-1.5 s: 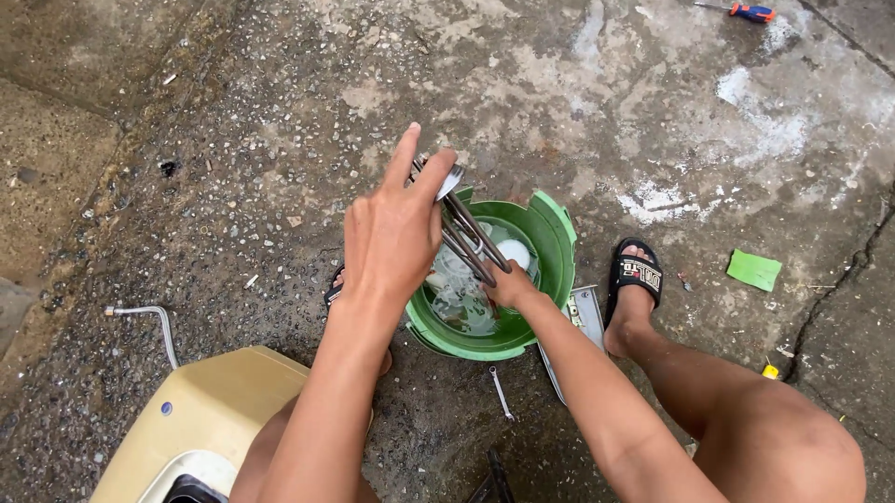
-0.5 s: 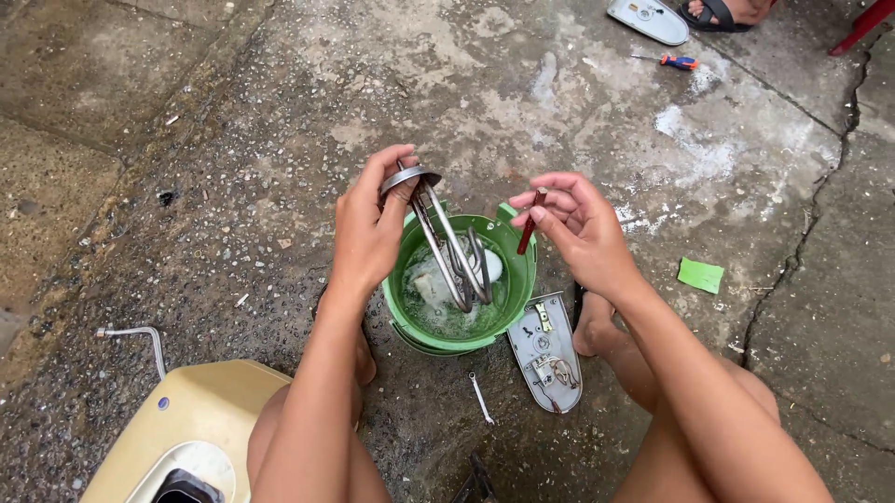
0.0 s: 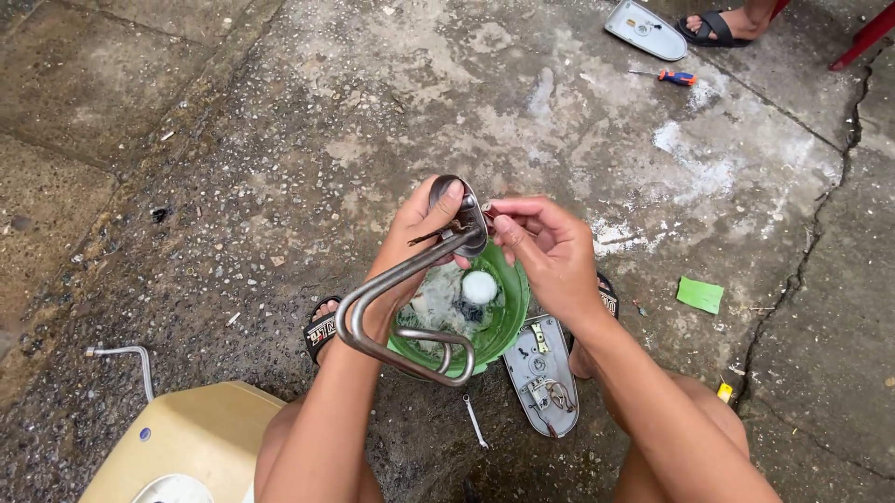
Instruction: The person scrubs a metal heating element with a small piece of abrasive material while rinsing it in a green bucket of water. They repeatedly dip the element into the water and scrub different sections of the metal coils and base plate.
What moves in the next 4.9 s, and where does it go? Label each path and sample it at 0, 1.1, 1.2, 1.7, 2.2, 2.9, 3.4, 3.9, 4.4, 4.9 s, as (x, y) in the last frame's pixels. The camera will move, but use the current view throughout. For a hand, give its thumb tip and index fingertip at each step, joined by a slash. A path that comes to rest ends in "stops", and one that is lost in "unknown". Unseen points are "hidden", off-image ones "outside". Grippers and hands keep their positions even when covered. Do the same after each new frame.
metal heating element: (406, 279) (377, 242) (379, 241) (382, 230) (380, 230) (433, 323) (442, 324) (454, 229) (483, 191) (469, 207)
rolled reddish-brown sandpaper: (492, 219) (523, 263) (525, 245) (523, 239) (513, 217) (569, 236) (573, 231) (567, 243) (511, 218) (525, 217)
left hand: (454, 182)/(468, 198) (471, 215)/(490, 215) (470, 214)/(490, 220) (471, 222)/(485, 232) (467, 219)/(475, 230) (396, 312)/(397, 299) (434, 314)/(429, 291) (429, 274)/(387, 242) (469, 257)/(410, 255) (464, 260)/(415, 254)
right hand: (501, 220)/(494, 202) (484, 249)/(478, 236) (493, 224)/(485, 213) (495, 218)/(488, 207) (498, 207)/(491, 195) (542, 222)/(539, 210) (554, 217)/(543, 204) (543, 241)/(537, 231) (500, 217)/(488, 196) (504, 196)/(498, 184)

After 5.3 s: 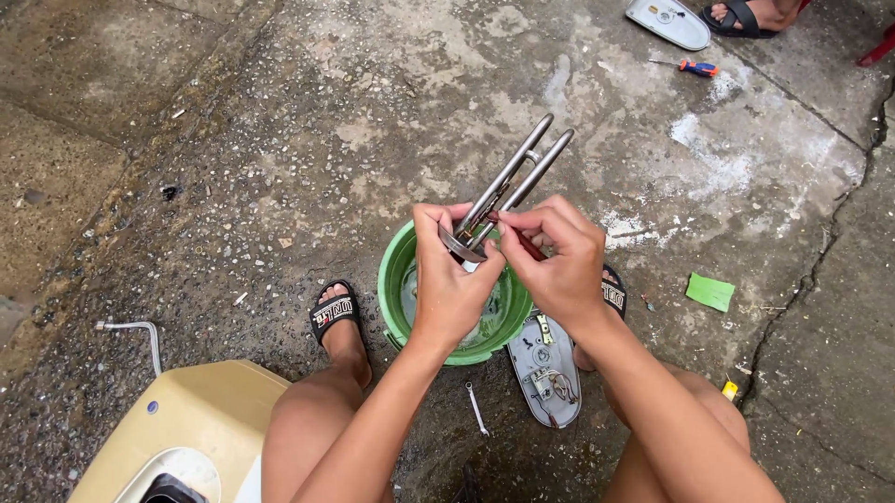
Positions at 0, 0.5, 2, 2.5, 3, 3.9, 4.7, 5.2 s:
metal heating element: (506, 189) (502, 189) (518, 188) (506, 184) (507, 185) (527, 176) (549, 158) (558, 164)
rolled reddish-brown sandpaper: (522, 240) (522, 229) (520, 212) (512, 203) (518, 193) (571, 224) (592, 217) (601, 209)
left hand: (489, 242)/(456, 225) (487, 246)/(458, 229) (491, 252)/(466, 251) (493, 248)/(441, 234) (491, 252)/(439, 232) (511, 241)/(475, 253) (519, 218)/(508, 243) (553, 257)/(477, 188)
right hand: (503, 226)/(502, 214) (509, 217)/(510, 204) (518, 216)/(522, 208) (514, 206)/(517, 198) (524, 197)/(526, 189) (541, 221)/(534, 207) (531, 216)/(532, 211) (541, 204)/(543, 201)

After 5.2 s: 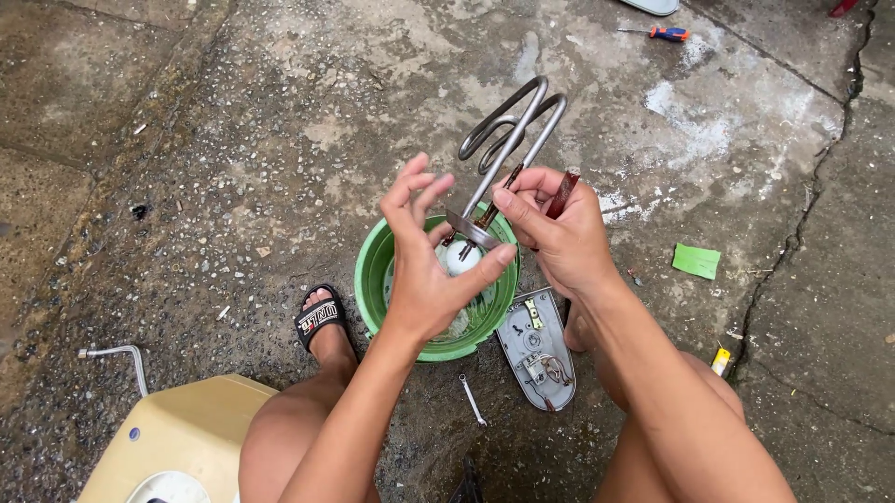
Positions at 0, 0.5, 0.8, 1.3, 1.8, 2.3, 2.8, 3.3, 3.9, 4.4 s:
metal heating element: (506, 154) (477, 153) (453, 147) (469, 153) (469, 156) (473, 160) (470, 158) (474, 172) stops
rolled reddish-brown sandpaper: (562, 194) (596, 200) (537, 188) (520, 202) (504, 226) (519, 194) (501, 227) (515, 206) (510, 202) (505, 227)
left hand: (511, 250)/(430, 186) (505, 240)/(462, 183) (493, 238)/(441, 180) (511, 252)/(456, 185) (504, 251)/(452, 187) (502, 254)/(454, 194) (505, 256)/(452, 192) (488, 247)/(453, 199) (474, 243)/(451, 200) (475, 243)/(454, 201)
right hand: (501, 196)/(504, 192) (536, 180)/(541, 168) (527, 194)/(503, 163) (491, 192)/(488, 177) (479, 214)/(478, 204) (505, 179)/(503, 167) (478, 216)/(476, 207) (494, 190)/(492, 180) (494, 188)/(491, 176) (482, 213)/(479, 206)

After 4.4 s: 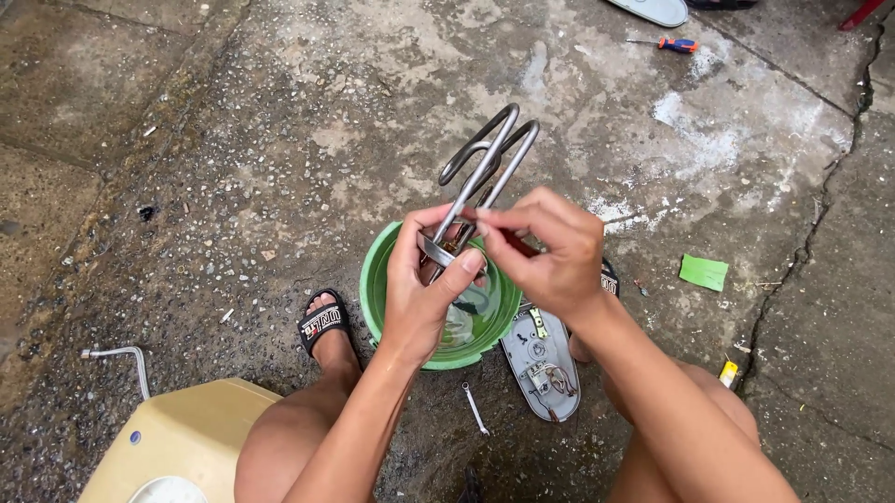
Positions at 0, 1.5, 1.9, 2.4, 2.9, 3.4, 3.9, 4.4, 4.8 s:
metal heating element: (478, 182) (426, 172) (383, 156) (355, 140) (371, 161) (435, 150) (469, 156) stops
rolled reddish-brown sandpaper: (508, 236) (508, 222) (468, 270) (440, 302) (467, 257) (509, 209) (522, 218) stops
left hand: (477, 252)/(457, 209) (420, 225)/(407, 198) (391, 193)/(373, 179) (362, 184)/(352, 169) (366, 195)/(362, 184) (426, 209)/(417, 176) (442, 219)/(440, 179) stops
right hand: (484, 222)/(482, 214) (511, 205)/(500, 183) (466, 306)/(468, 308) (434, 313)/(432, 315) (479, 275)/(447, 243) (514, 209)/(491, 211) (527, 225)/(497, 194) (529, 221)/(500, 212) (529, 225)/(499, 217)

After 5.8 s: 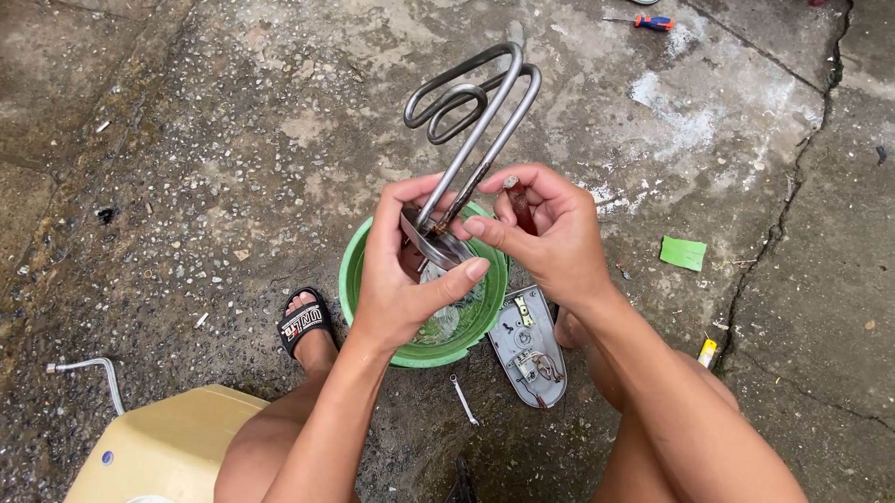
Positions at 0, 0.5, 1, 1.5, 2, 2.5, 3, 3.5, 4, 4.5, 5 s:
metal heating element: (473, 147) (486, 160) (484, 162) (484, 166) (438, 198) (418, 287) (416, 300) (429, 319) (414, 293) (390, 220) (404, 214)
rolled reddish-brown sandpaper: (520, 204) (521, 192) (520, 196) (520, 201) (546, 191) (538, 249) (530, 247) (526, 251) (465, 277) (482, 251) (508, 210)
left hand: (488, 268)/(442, 184) (504, 277)/(460, 192) (494, 273)/(458, 195) (485, 274)/(452, 200) (455, 274)/(426, 213) (411, 325)/(401, 308) (412, 321)/(398, 337) (426, 322)/(405, 332) (418, 333)/(404, 324) (436, 247)/(410, 247) (459, 280)/(430, 248)
right hand: (467, 227)/(481, 186) (491, 190)/(493, 210) (487, 191)/(490, 212) (475, 203)/(483, 222) (520, 193)/(518, 196) (522, 252)/(540, 264) (510, 242)/(532, 266) (505, 245)/(529, 268) (466, 291)/(469, 291) (456, 331)/(456, 321) (495, 228)/(480, 210)

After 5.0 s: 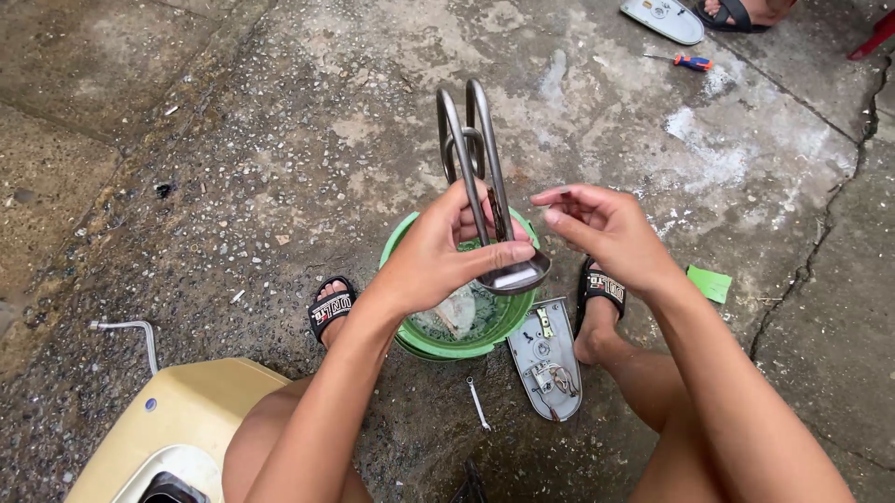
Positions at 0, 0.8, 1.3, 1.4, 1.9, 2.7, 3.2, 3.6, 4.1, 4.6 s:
metal heating element: (480, 189) (524, 199) (554, 218) (555, 219) (557, 214) (525, 183) (522, 176) (523, 170) (513, 185) (558, 170)
rolled reddish-brown sandpaper: (566, 201) (601, 210) (621, 222) (618, 225) (607, 233) (613, 217) (603, 218) (602, 207) (592, 202) (593, 191)
left hand: (526, 255)/(498, 224) (550, 278)/(534, 251) (552, 289)/(578, 231) (549, 289)/(577, 228) (532, 281)/(577, 235) (548, 257)/(542, 226) (539, 255)/(531, 243) (534, 245)/(533, 229) (530, 224)/(526, 219) (528, 216)/(517, 167)
right hand: (550, 217)/(537, 199) (555, 237)/(559, 219) (567, 241)/(573, 221) (561, 245)/(569, 224) (557, 249)/(559, 231) (559, 232)/(568, 208) (557, 229)/(548, 212) (553, 221)/(552, 209) (539, 205)/(539, 191) (547, 191)/(546, 181)

